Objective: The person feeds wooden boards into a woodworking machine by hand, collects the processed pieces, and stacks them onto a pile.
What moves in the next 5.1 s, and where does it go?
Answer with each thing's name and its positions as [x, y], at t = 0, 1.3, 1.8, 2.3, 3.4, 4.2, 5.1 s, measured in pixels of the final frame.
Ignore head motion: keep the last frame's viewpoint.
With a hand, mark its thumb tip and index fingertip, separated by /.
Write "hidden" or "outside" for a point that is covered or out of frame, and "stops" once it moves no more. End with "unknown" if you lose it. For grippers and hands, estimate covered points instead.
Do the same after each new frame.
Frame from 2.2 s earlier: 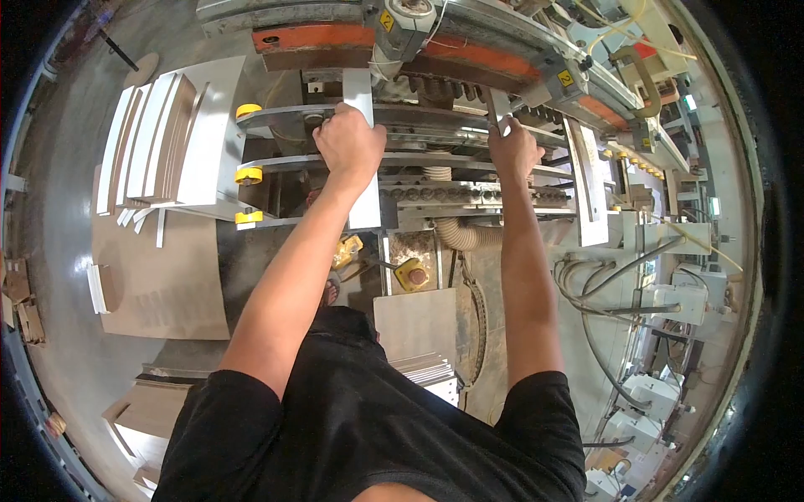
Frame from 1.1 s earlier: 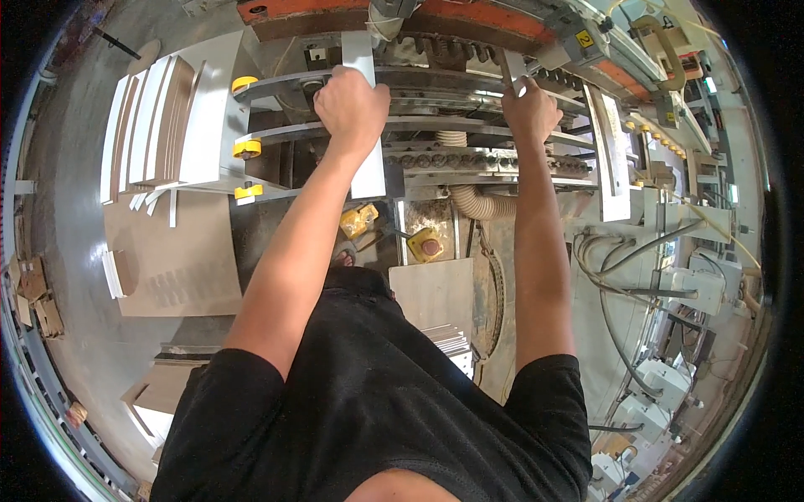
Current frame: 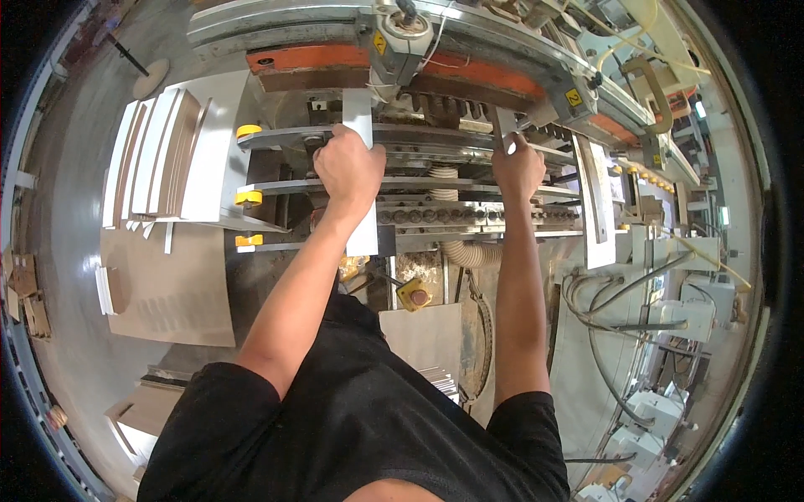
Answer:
white laminated board pair with drilled hole: [361, 169] [376, 170] [381, 175] [375, 170] stops

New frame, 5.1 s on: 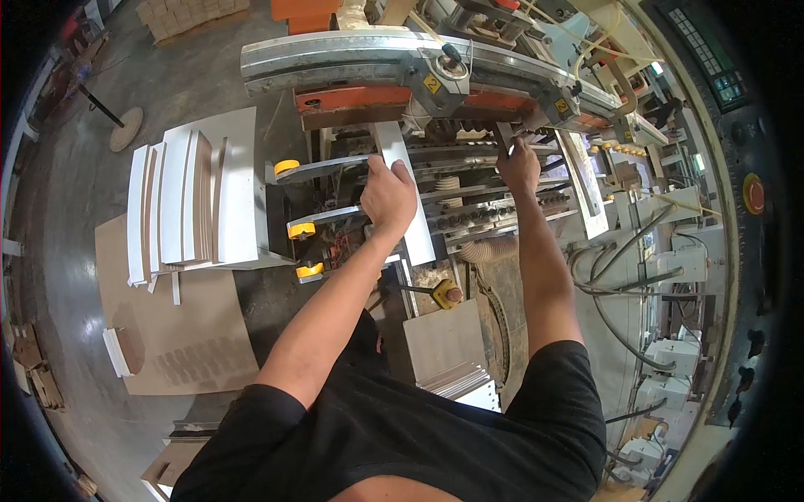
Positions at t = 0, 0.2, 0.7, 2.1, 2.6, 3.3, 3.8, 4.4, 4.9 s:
white laminated board pair: [518, 174] [517, 174] [517, 174] [506, 173] [493, 177] [512, 177] [509, 174] stops
white laminated board pair with drilled hole: [404, 191] [404, 191] [404, 191] [399, 188] [396, 187] [392, 188] [389, 193] [390, 197] [378, 213]
left hand: [398, 163]/[383, 167] [399, 162]/[382, 167] [398, 162]/[383, 167] [393, 161]/[378, 164] [387, 159]/[374, 164] [386, 158]/[371, 161] [382, 166]/[356, 162] [404, 177]/[372, 162] [419, 186]/[378, 172]
right hand: [502, 148]/[513, 142] [502, 147]/[513, 143] [503, 149]/[513, 144] [498, 162]/[502, 149] [486, 160]/[487, 149] [500, 164]/[507, 149] [499, 158]/[506, 139] stops

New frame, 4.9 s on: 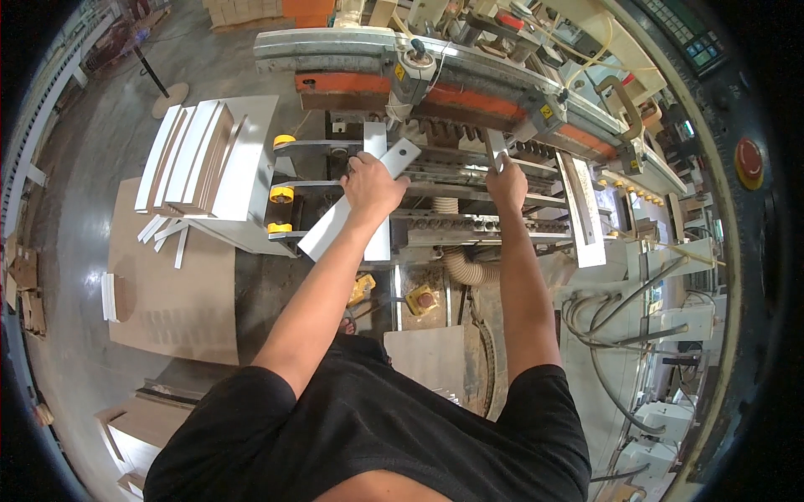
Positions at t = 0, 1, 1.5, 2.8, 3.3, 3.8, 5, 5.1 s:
white laminated board pair with drilled hole: [359, 200] [378, 193] [377, 177] [380, 178] [383, 185] [383, 177] stops
left hand: [402, 181]/[366, 163] [397, 178]/[365, 176] [389, 164]/[367, 158] [390, 166]/[370, 162] [394, 173]/[375, 168] [395, 163]/[377, 158] [387, 165]/[371, 163] [386, 167]/[372, 164]

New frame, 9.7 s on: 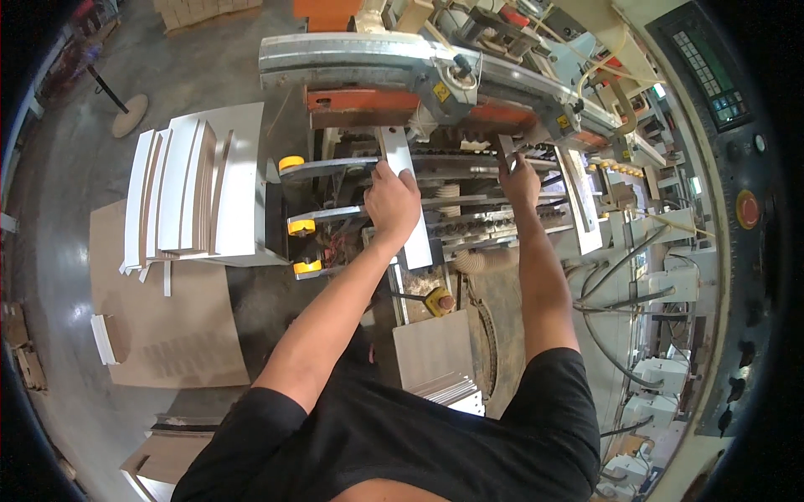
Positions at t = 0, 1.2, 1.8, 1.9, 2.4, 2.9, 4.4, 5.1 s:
white laminated board pair: [516, 188] [517, 187] [517, 184] [516, 185] [516, 187] [515, 187] [513, 234] [495, 276]
left hand: [405, 171]/[388, 173] [408, 170]/[390, 172] [407, 167]/[387, 169] [407, 168]/[388, 169] [406, 169]/[386, 169] [405, 169]/[384, 169] [400, 166]/[379, 166] [404, 170]/[376, 159]
right hand: [503, 162]/[515, 159] [503, 163]/[515, 155] [502, 159]/[514, 153] [502, 159]/[514, 152] [503, 161]/[514, 154] [501, 162]/[513, 152] [499, 246]/[529, 226] [505, 261]/[526, 247]

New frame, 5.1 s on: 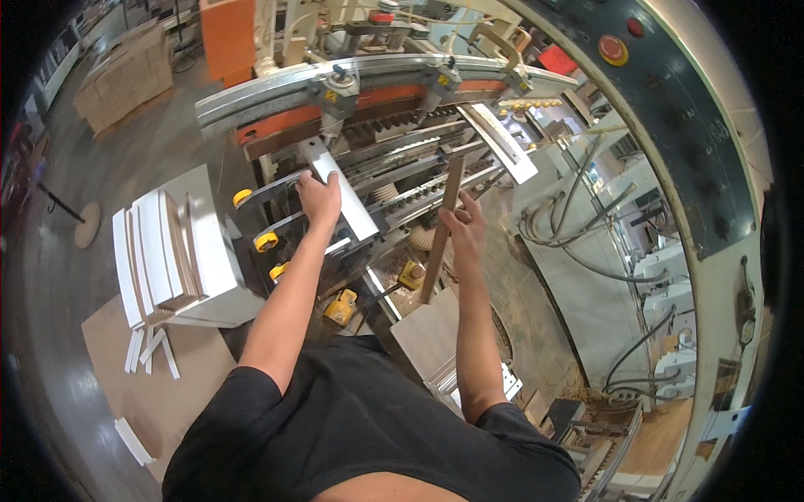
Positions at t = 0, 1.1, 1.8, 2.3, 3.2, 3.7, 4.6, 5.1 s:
white laminated board pair with drilled hole: [339, 188] [345, 186] [372, 180] [424, 168] [428, 154] stops
plain white laminated board pair: hidden [253, 234] [281, 212] [302, 204] [295, 202] [313, 202] [326, 195] [329, 197]
left hand: [334, 174]/[310, 174] [261, 283]/[239, 278] [290, 254]/[264, 249] [311, 237]/[285, 221] [308, 206]/[283, 188] [321, 196]/[299, 191] [334, 175]/[300, 175] [333, 176]/[317, 184]
right hand: [443, 210]/[459, 194] [352, 169]/[319, 166] [404, 188]/[401, 163] [421, 185]/[440, 183] [416, 145]/[418, 135] [411, 143]/[414, 133] stops

